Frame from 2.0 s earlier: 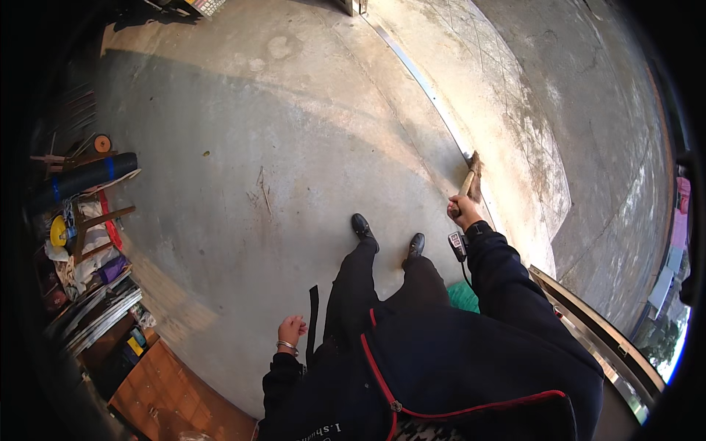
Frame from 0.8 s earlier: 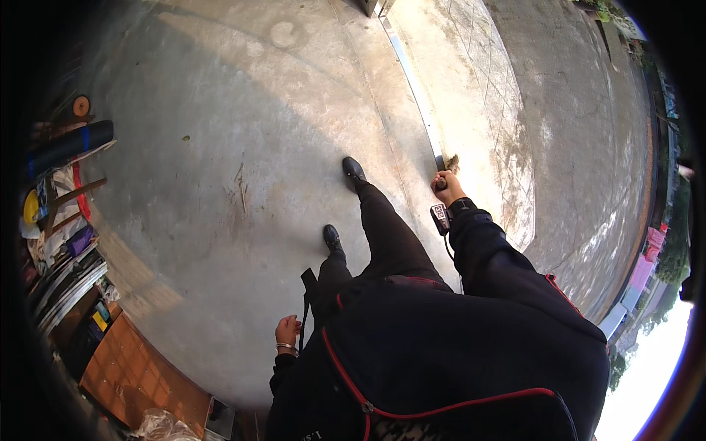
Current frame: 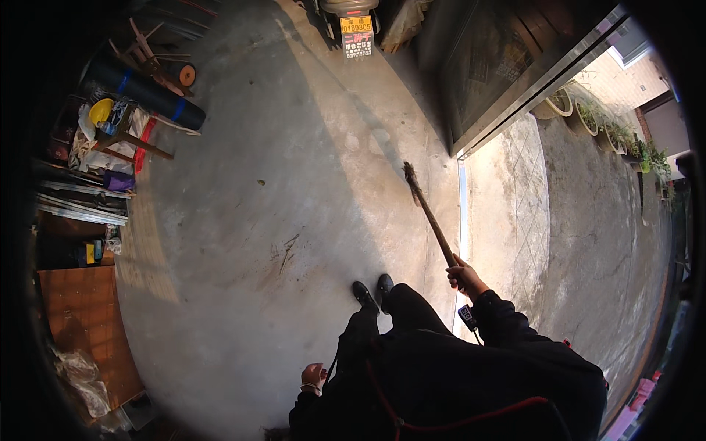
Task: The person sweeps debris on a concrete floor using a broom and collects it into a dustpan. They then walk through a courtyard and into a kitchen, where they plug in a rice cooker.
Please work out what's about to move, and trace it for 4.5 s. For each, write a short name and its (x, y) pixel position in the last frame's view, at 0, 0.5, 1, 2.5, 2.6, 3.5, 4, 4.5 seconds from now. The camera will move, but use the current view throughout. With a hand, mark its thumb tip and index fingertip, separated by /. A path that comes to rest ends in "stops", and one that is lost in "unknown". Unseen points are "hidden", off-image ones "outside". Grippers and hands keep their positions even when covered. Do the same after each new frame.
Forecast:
wooden-handled broom: (429, 215) (442, 214) (302, 163) (300, 210) (314, 241) (286, 221) (295, 333) (253, 198)
left hand: (323, 363)/(322, 364) (323, 352)/(325, 354) (378, 359)/(376, 357) (399, 362)/(402, 361) (398, 362)/(401, 361) (393, 369)/(389, 367) (340, 397)/(344, 395) (327, 375)/(332, 374)
right hand: (450, 268)/(453, 255) (415, 221)/(418, 221) (322, 180)/(327, 180) (340, 206)/(339, 204) (364, 228)/(360, 229) (329, 232)/(333, 229) (315, 323)/(318, 319) (269, 181)/(273, 179)

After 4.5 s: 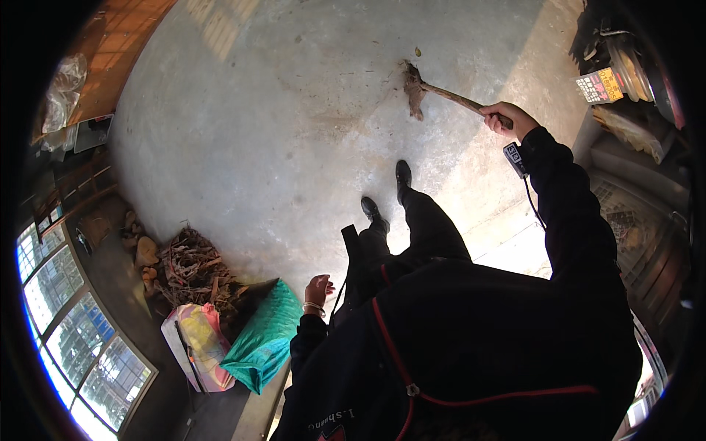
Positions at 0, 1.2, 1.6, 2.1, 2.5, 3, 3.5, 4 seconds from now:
wooden-handled broom: (450, 96) (392, 111) (382, 91) (272, 206) (333, 106) (406, 19) (249, 144) (316, 68)
left hand: (325, 278)/(328, 278) (282, 271)/(285, 271) (298, 277)/(298, 274) (274, 292)/(277, 291) (272, 274)/(275, 274) (268, 231)/(271, 232) (227, 217)/(232, 219) (223, 222)/(227, 224)
right hand: (482, 111)/(487, 114) (431, 127)/(436, 130) (392, 134)/(398, 137) (291, 214)/(296, 214) (375, 114)/(381, 118) (413, 47)/(419, 48) (280, 163)/(284, 163) (356, 75)/(360, 79)

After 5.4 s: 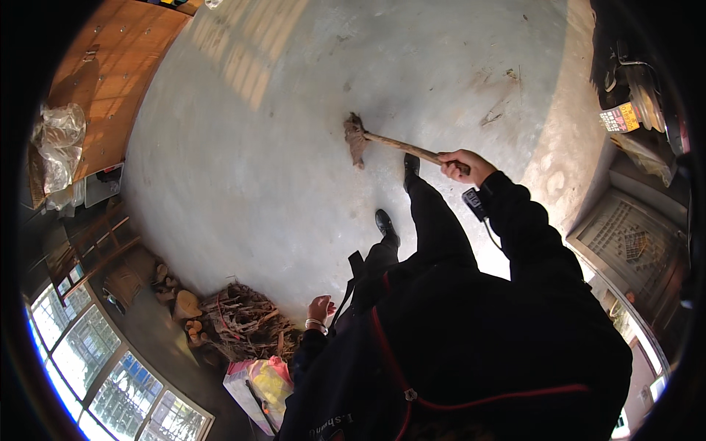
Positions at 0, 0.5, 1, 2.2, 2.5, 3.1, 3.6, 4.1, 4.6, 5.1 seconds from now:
wooden-handled broom: (397, 144) (499, 58) (324, 142) (490, 15) (381, 23) (474, 8) outside outside (559, 10) (507, 108)
left hand: (327, 296)/(329, 297) (329, 256)/(330, 256) (289, 234)/(290, 231) (302, 183)/(300, 175) (292, 140)/(291, 146) (298, 83)/(297, 88) (363, 28)/(358, 35) (349, 7)/(348, 11) outside outside
right hand: (443, 158)/(446, 158) (513, 85)/(517, 88) (360, 170)/(358, 166) (495, 45)/(497, 46) (410, 53)/(408, 55) (506, 34)/(508, 37) (546, 17)/(548, 19) outside (558, 28)/(556, 31) (463, 92)/(462, 98)

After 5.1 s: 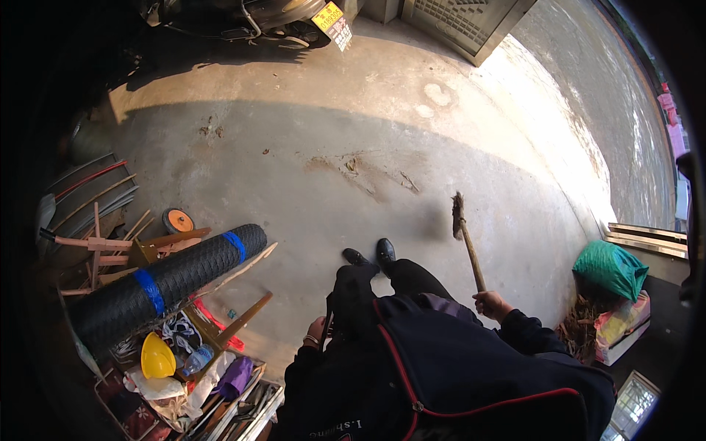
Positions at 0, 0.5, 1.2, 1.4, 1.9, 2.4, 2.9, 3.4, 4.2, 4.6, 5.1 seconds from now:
wooden-handled broom: (468, 243) (435, 212) (313, 143) (371, 174) (379, 205) (256, 140) (397, 148) (451, 151) (367, 89) (503, 126) (471, 105)
left hand: (330, 316)/(332, 321) (303, 321)/(302, 321) (265, 295)/(268, 300) (279, 287)/(282, 291) (278, 307)/(280, 312) (254, 296)/(259, 301) (258, 256)/(260, 261) (293, 254)/(294, 260) (284, 216)/(286, 224) (315, 189)/(315, 198) (343, 175)/(342, 184)
right hand: (475, 292)/(481, 293) (415, 230)/(417, 231) (351, 201)/(356, 202) (398, 238)/(403, 239) (363, 220)/(365, 222) (261, 168)/(265, 168) (407, 201)/(412, 203) (432, 161)/(433, 161) (400, 133)/(404, 135) (494, 139)/(496, 140) (448, 122)/(447, 122)

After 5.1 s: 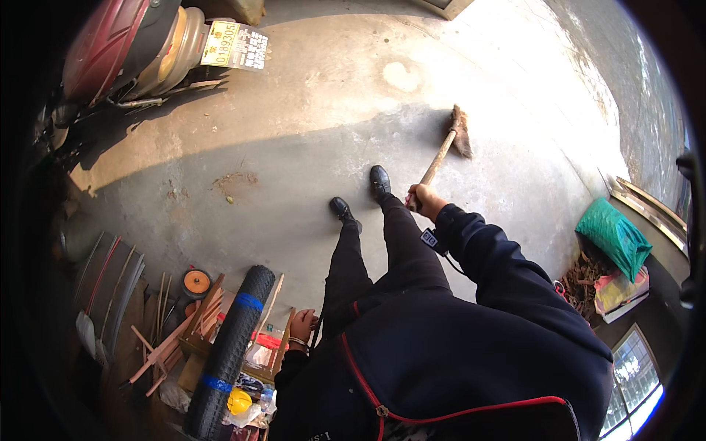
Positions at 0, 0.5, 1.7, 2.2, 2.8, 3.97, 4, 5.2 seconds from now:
wooden-handled broom: (442, 152) (265, 156) (389, 11) outside outside outside outside outside
left hand: (312, 311)/(314, 312) (305, 301)/(305, 300) (321, 216)/(327, 221) (343, 229)/(347, 232) (356, 229)/(363, 234) (356, 217)/(357, 221) (354, 217)/(357, 222) (351, 221)/(357, 227)
right hand: (411, 190)/(410, 191) (305, 183)/(310, 183) (412, 50)/(417, 37) (354, 0)/outside outside outside outside outside

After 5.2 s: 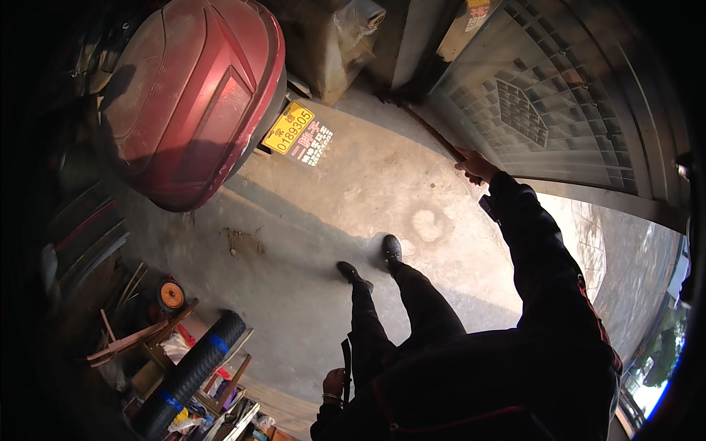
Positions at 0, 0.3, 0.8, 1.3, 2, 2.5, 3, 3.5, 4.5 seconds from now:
wooden-handled broom: (428, 128) (402, 192) (452, 201) (359, 241) (302, 266) (299, 271) (197, 273) (230, 214) (179, 248)
left hand: (343, 369)/(344, 370) (346, 368)/(346, 367) (338, 361)/(338, 359) (316, 372)/(321, 371) (292, 383)/(298, 383) (283, 388)/(281, 383) (241, 379)/(246, 378) (245, 381)/(252, 381) (239, 370)/(245, 370)
right hand: (459, 173)/(457, 151) (433, 247)/(431, 219) (480, 257)/(482, 238) (357, 278)/(369, 263) (335, 315)/(337, 300) (295, 283)/(299, 288) (220, 295)/(221, 294) (232, 233)/(235, 234) (201, 287)/(205, 269)

